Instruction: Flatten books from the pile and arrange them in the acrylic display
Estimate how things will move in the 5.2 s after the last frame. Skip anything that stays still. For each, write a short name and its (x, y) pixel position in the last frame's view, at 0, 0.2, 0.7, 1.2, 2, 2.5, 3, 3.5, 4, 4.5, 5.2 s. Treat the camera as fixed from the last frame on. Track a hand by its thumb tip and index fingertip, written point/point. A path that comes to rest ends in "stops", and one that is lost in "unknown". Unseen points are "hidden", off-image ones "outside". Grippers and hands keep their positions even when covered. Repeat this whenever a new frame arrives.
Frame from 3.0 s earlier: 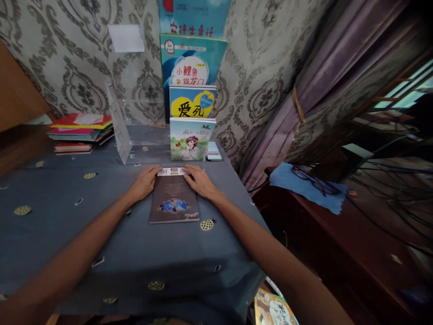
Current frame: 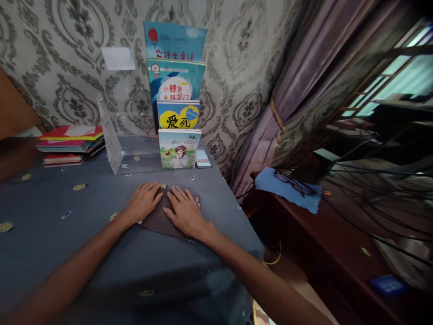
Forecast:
paperback book with blue front cover and brown back: (166, 212) (168, 212) (166, 209) (168, 205) (168, 205) (167, 205) (166, 206) (168, 203) (167, 203) (167, 204) (167, 211)
left hand: (161, 193)/(162, 186) (160, 192)/(162, 186) (155, 191)/(157, 188) (155, 192)/(161, 186) (156, 192)/(161, 188) (157, 192)/(162, 187) (157, 192)/(161, 187) (156, 192)/(163, 186) (165, 192)/(170, 187) (168, 195)/(169, 189) (172, 234)/(174, 213)
right hand: (165, 208)/(167, 193) (177, 211)/(179, 195) (178, 208)/(178, 193) (179, 201)/(177, 190) (181, 199)/(178, 190) (181, 200)/(178, 191) (182, 199)/(180, 191) (179, 194)/(177, 188) (173, 193)/(172, 184) (173, 193)/(171, 184) (175, 200)/(174, 192)

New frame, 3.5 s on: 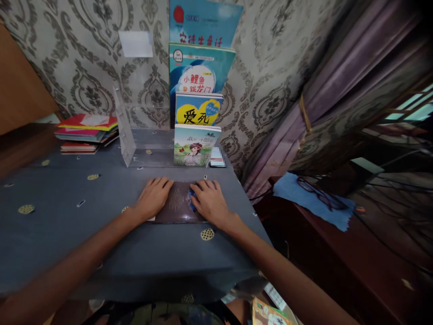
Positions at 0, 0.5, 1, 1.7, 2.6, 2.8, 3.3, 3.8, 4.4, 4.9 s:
paperback book with blue front cover and brown back: (179, 202) (178, 202) (177, 203) (177, 211) (176, 175) (173, 183) (173, 186) (172, 192) (174, 192) (179, 194)
left hand: (168, 189)/(174, 184) (176, 190)/(181, 185) (180, 194)/(180, 188) (181, 235)/(184, 213) (159, 161)/(156, 174) (168, 174)/(164, 167) (167, 177)/(163, 171) (169, 187)/(162, 170) (172, 192)/(166, 172) (169, 189)/(166, 179)
right hand: (191, 194)/(188, 187) (185, 192)/(183, 183) (184, 193)/(182, 183) (187, 200)/(186, 191) (188, 182)/(185, 183) (184, 182)/(185, 179) (184, 180)/(186, 179) (183, 192)/(187, 178) (184, 197)/(186, 178) (188, 194)/(194, 175)

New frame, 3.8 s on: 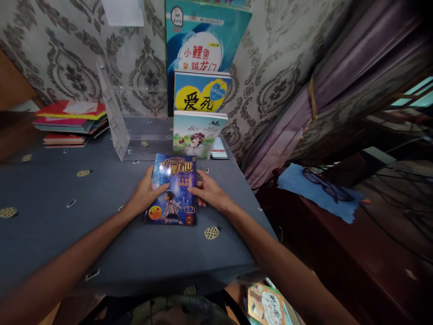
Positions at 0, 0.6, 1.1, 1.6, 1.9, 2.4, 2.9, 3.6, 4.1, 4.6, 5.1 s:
left hand: (169, 183)/(160, 164) (172, 188)/(164, 166) (169, 185)/(165, 173) (176, 179)/(175, 167) (174, 179)/(176, 168) (175, 179)/(175, 168) (174, 178)/(175, 168) (191, 198)/(193, 188) (201, 223)/(199, 203) (202, 219)/(200, 201) (195, 197)/(195, 190)
right hand: (185, 189)/(188, 172) (185, 194)/(186, 172) (189, 191)/(195, 169) (192, 185)/(192, 177) (177, 177)/(169, 169) (180, 176)/(179, 167) (195, 171)/(185, 165) (194, 173)/(184, 166) (196, 178)/(187, 171) (201, 173)/(191, 167) (200, 175)/(190, 171)

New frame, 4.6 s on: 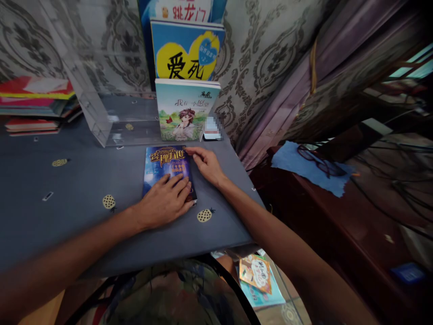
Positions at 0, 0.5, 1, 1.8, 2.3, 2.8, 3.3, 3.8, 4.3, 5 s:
left hand: (194, 202)/(192, 185) (186, 180)/(187, 173) (179, 161)/(182, 151) (178, 161)/(182, 152) (179, 161)/(182, 153) (178, 161)/(183, 154) (178, 161)/(182, 154) (175, 160)/(177, 160) (173, 161)/(177, 155) (173, 161)/(177, 155)
right hand: (192, 155)/(182, 150) (192, 158)/(181, 154) (193, 158)/(184, 146) (190, 150)/(184, 137) (191, 154)/(184, 144) (191, 154)/(186, 141) (191, 152)/(186, 141) (185, 161)/(177, 151) (180, 162)/(175, 152) (183, 170)/(177, 160)

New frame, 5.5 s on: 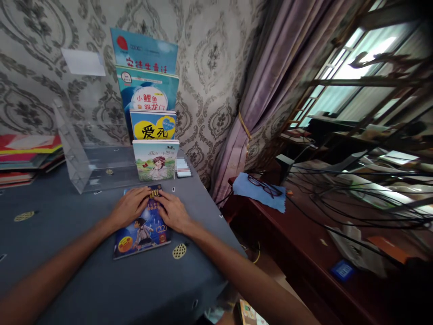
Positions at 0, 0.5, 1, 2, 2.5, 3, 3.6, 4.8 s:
right hand: (158, 207)/(152, 198) (157, 208)/(151, 198) (157, 208)/(151, 199) (157, 207)/(152, 198) (155, 194)/(152, 186) (155, 198)/(152, 186) stops

